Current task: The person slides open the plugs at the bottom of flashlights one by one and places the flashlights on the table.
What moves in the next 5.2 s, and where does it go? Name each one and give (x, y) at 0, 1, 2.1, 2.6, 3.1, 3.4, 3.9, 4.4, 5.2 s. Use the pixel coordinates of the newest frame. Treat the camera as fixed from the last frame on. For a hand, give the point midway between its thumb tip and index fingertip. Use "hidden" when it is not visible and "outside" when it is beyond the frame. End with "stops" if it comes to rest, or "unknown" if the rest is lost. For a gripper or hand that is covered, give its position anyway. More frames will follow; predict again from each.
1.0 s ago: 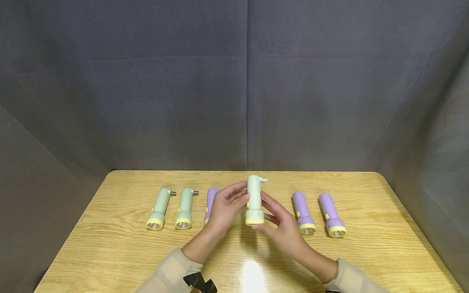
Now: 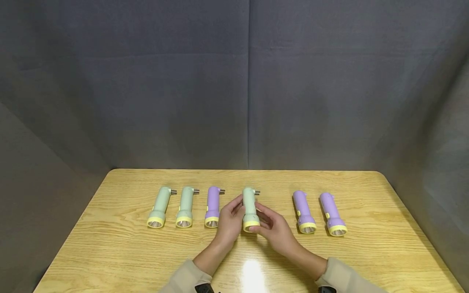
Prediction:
left hand: (245, 197) (242, 196) (238, 195) (238, 194) (239, 194) (239, 193) (242, 195) (254, 194) (285, 196)
right hand: (252, 210) (248, 208) (243, 207) (244, 206) (244, 206) (245, 208) (254, 216) (276, 217) (300, 208)

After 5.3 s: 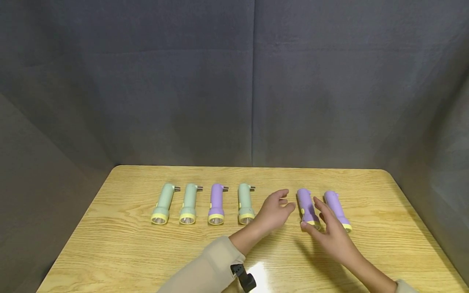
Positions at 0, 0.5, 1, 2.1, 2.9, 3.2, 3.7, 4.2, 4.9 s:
purple flashlight with yellow rim: (307, 208) (307, 208) (307, 209) (307, 209) (309, 210) (309, 210) (308, 209) (299, 210) (282, 210)
left hand: (290, 193) (293, 195) (295, 195) (299, 198) (301, 199) (302, 199) (301, 198) (291, 199) (276, 198)
right hand: (305, 206) (307, 206) (306, 210) (305, 211) (306, 212) (306, 212) (304, 212) (295, 213) (281, 213)

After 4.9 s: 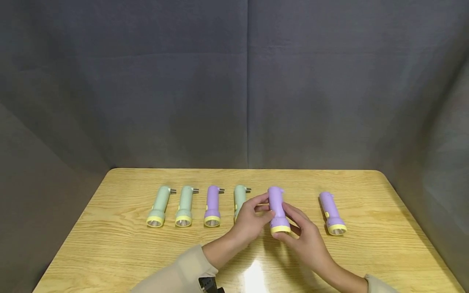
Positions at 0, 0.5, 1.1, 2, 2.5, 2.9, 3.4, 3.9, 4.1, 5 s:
purple flashlight with yellow rim: (278, 211) (267, 209) (258, 205) (260, 205) (260, 208) stops
left hand: (272, 200) (261, 198) (253, 195) stops
right hand: (276, 214) (266, 212) (258, 207) (264, 194) (262, 195) (263, 195) (261, 197) (261, 201) (261, 202) (261, 205)

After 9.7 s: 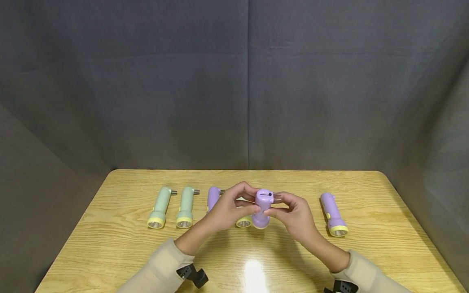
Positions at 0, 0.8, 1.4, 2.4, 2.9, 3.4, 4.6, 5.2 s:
purple flashlight with yellow rim: (262, 208) (262, 209) (262, 207) (257, 203) (261, 198) (269, 198) (278, 209) (278, 210)
left hand: (259, 199) (259, 194) (258, 189) (253, 181) (256, 182) (262, 185) (271, 196) (270, 198)
right hand: (265, 203) (264, 200) (266, 199) (261, 211) (266, 207) (273, 205) (280, 212) (279, 213)

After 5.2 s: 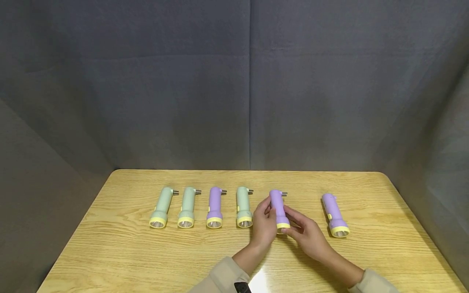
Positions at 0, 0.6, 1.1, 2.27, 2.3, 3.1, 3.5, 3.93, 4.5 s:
left hand: (272, 198) (271, 199) (270, 199) (269, 195) (269, 195) (271, 195) (272, 195) (278, 188) (305, 181)
right hand: (280, 213) (279, 213) (278, 212) (277, 209) (277, 209) (278, 210) (282, 213) (294, 213) (324, 209)

